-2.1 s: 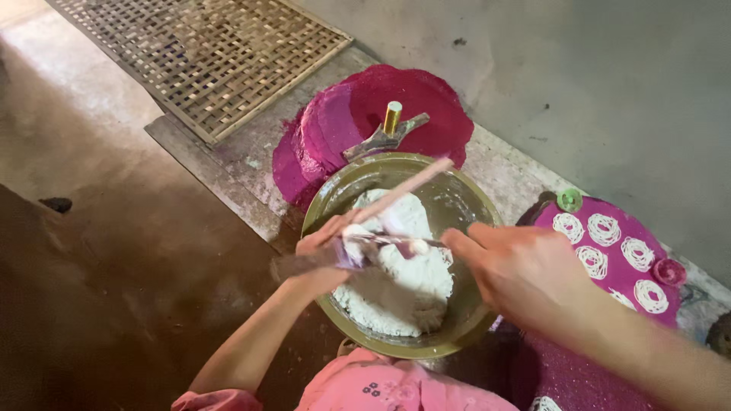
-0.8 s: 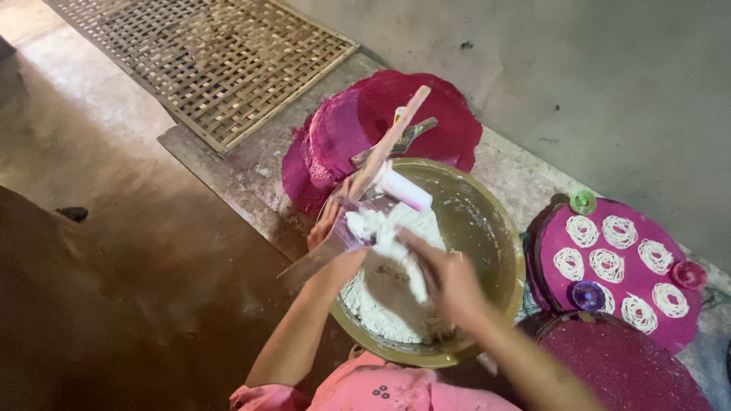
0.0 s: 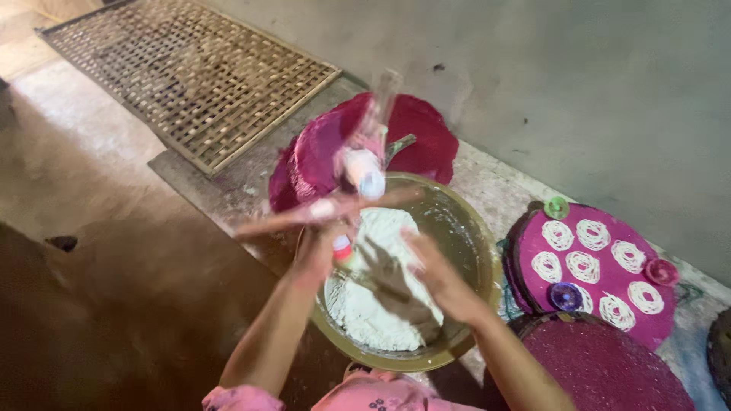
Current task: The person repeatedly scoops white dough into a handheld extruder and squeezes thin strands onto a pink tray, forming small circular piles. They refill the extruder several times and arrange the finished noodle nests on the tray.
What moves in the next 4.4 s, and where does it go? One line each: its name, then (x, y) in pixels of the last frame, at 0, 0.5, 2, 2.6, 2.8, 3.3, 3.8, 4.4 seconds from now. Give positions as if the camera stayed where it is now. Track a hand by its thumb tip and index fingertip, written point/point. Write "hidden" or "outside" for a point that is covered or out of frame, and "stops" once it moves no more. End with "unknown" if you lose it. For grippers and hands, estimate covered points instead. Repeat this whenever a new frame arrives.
wooden extruder barrel half: (322, 212) (509, 355) outside (617, 402) (614, 410) outside (619, 403) outside
wooden plunger with white piston: (361, 162) (660, 396) outside outside outside outside (658, 403) outside
left hand: (354, 230)/(353, 218) (532, 390)/(535, 365) (630, 344)/(688, 346) (579, 308)/(592, 312) (575, 314)/(587, 319) (584, 309)/(596, 317) (591, 343)/(605, 367) (589, 296)/(651, 305)
right hand: (411, 263)/(399, 229) (635, 410)/(655, 350) outside outside outside outside outside outside

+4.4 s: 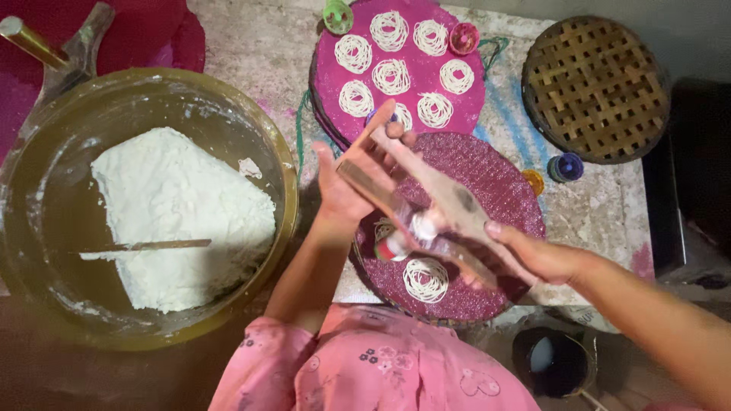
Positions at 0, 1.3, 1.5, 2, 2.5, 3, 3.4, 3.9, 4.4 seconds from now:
wooden extruder barrel half: (417, 232) (424, 172) (425, 166) (437, 199) (453, 155) (467, 144) (467, 142) (493, 166) (508, 176)
wooden plunger with white piston: (459, 205) (449, 149) (450, 143) (468, 174) (481, 130) (492, 118) (495, 119) (526, 144) (534, 156)
left hand: (317, 146)/(387, 114) (380, 107)/(405, 115) (383, 120)/(415, 138) (355, 98)/(412, 88) (386, 41)/(410, 69) (398, 36)/(417, 62) (460, 90)/(474, 120) (445, 86)/(468, 79) (460, 56)/(478, 93)
right hand: (491, 220)/(461, 254) (479, 169)/(479, 197) (477, 164)/(477, 193) (506, 189)/(486, 222) (504, 148)/(504, 185) (517, 136)/(515, 168) (522, 139)/(517, 167) (547, 170)/(534, 207) (553, 175)/(542, 205)

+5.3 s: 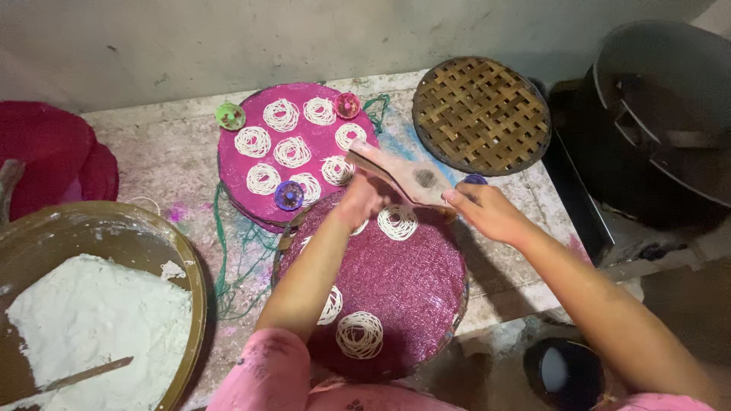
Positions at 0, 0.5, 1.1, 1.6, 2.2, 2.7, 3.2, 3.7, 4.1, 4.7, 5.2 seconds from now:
wooden extruder barrel half: (405, 196) (399, 181) outside outside outside outside outside outside outside outside outside
wooden plunger with white piston: (423, 179) (427, 168) outside (16, 409) outside outside outside outside outside outside outside
flat wooden spatula: (69, 382) (69, 382) (69, 382) (69, 382) (60, 366) (53, 351) (122, 348) (117, 326) (91, 337) (44, 357) (13, 330)
left hand: (369, 146)/(408, 158) (382, 197)/(372, 166) outside outside outside outside outside outside outside outside outside
right hand: (446, 193)/(455, 210) (438, 196)/(443, 196) outside (41, 350)/outside outside outside (53, 396)/(13, 404) outside/(5, 374) outside outside outside

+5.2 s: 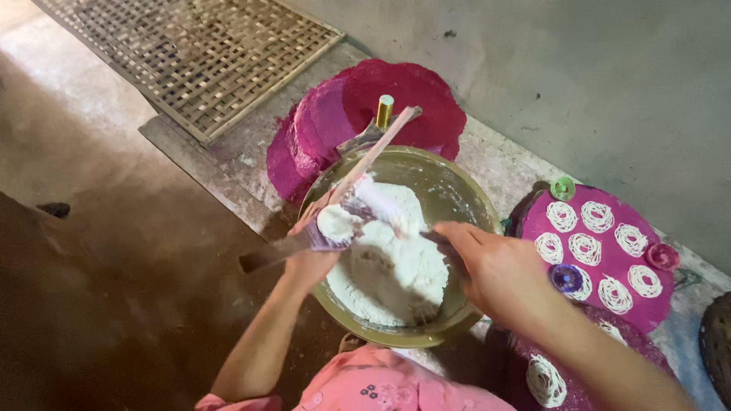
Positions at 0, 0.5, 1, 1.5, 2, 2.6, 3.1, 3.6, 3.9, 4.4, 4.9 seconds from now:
wooden extruder barrel half: (331, 228) (353, 221) (312, 195) (465, 324) (628, 410) outside outside outside outside outside outside
wooden plunger with white piston: (354, 183) (370, 157) (361, 143) (574, 359) outside outside outside outside outside outside outside
flat wooden spatula: (420, 234) (403, 223) (340, 280) stops
left hand: (357, 233)/(353, 204) (366, 230)/(360, 187) (350, 215)/(351, 201) (480, 360)/(481, 331) outside (637, 312)/(658, 334) (643, 303)/(660, 325) (662, 317)/(693, 341) (645, 367)/(647, 394) (667, 370)/outside (643, 365)/(659, 403)
right hand: (453, 263)/(438, 237) (422, 243)/(418, 223) (403, 248)/(392, 216) (577, 386)/(566, 347) outside outside outside outside outside outside outside

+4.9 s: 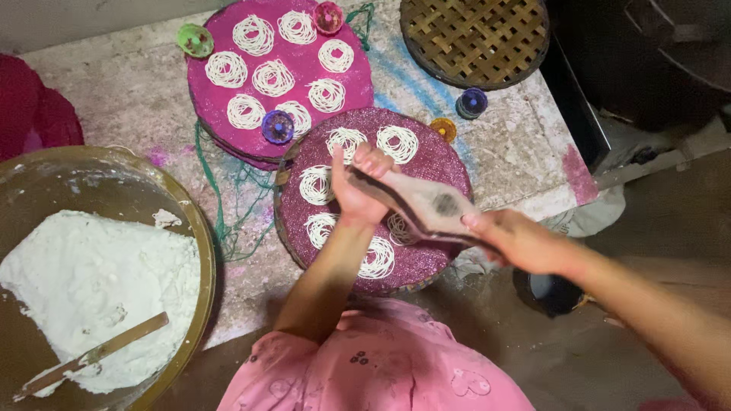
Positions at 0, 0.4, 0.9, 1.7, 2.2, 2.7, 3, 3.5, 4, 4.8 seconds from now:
wooden extruder barrel half: (420, 228) (425, 228) (432, 205) (437, 170) (428, 160) (446, 153) (454, 136) (391, 181) outside outside
wooden plunger with white piston: (440, 205) (445, 204) (457, 184) (456, 147) (445, 139) (467, 133) (477, 124) (423, 147) outside outside
left hand: (332, 139)/(356, 158) (333, 137)/(357, 159) (399, 156)/(428, 183) (350, 74)/(378, 96) (344, 69)/(371, 94) (391, 76)/(423, 80) (427, 120)/(434, 122) (396, 186)/(413, 149) outside outside
right hand: (469, 216)/(485, 253) (476, 214)/(484, 247) (486, 197)/(491, 225) (481, 159)/(487, 193) (474, 148)/(472, 176) (494, 143)/(499, 171) (497, 137)/(501, 161) (454, 196)/(458, 175) outside/(233, 410) outside

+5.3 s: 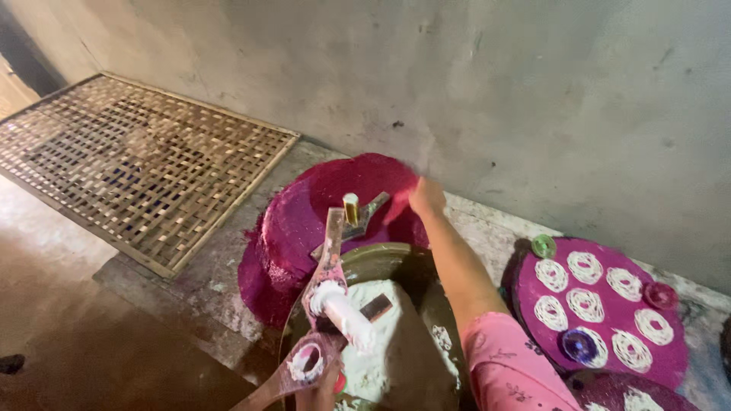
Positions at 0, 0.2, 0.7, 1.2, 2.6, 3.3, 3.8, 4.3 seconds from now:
wooden extruder barrel half: (306, 361) (306, 366) (285, 376) (287, 374) (302, 364) (383, 406) (375, 402) (345, 374)
wooden plunger with white piston: (328, 292) (329, 298) (310, 307) (317, 309) (325, 295) (420, 362) (407, 353) (377, 317)
flat wooden spatula: outside outside outside outside outside outside (402, 405) (409, 386)
round red mesh mat: (371, 194) (405, 179) (643, 335) outside outside stops
left hand: (341, 349)/(333, 333) (344, 359)/(342, 343) (332, 359)/(323, 342) (326, 361)/(316, 345) (333, 357)/(317, 333) outside/(401, 377) (398, 405)/(383, 357) (367, 375)/(358, 340)
right hand: (403, 176)/(415, 172) (441, 133)/(448, 133) outside outside outside outside outside outside

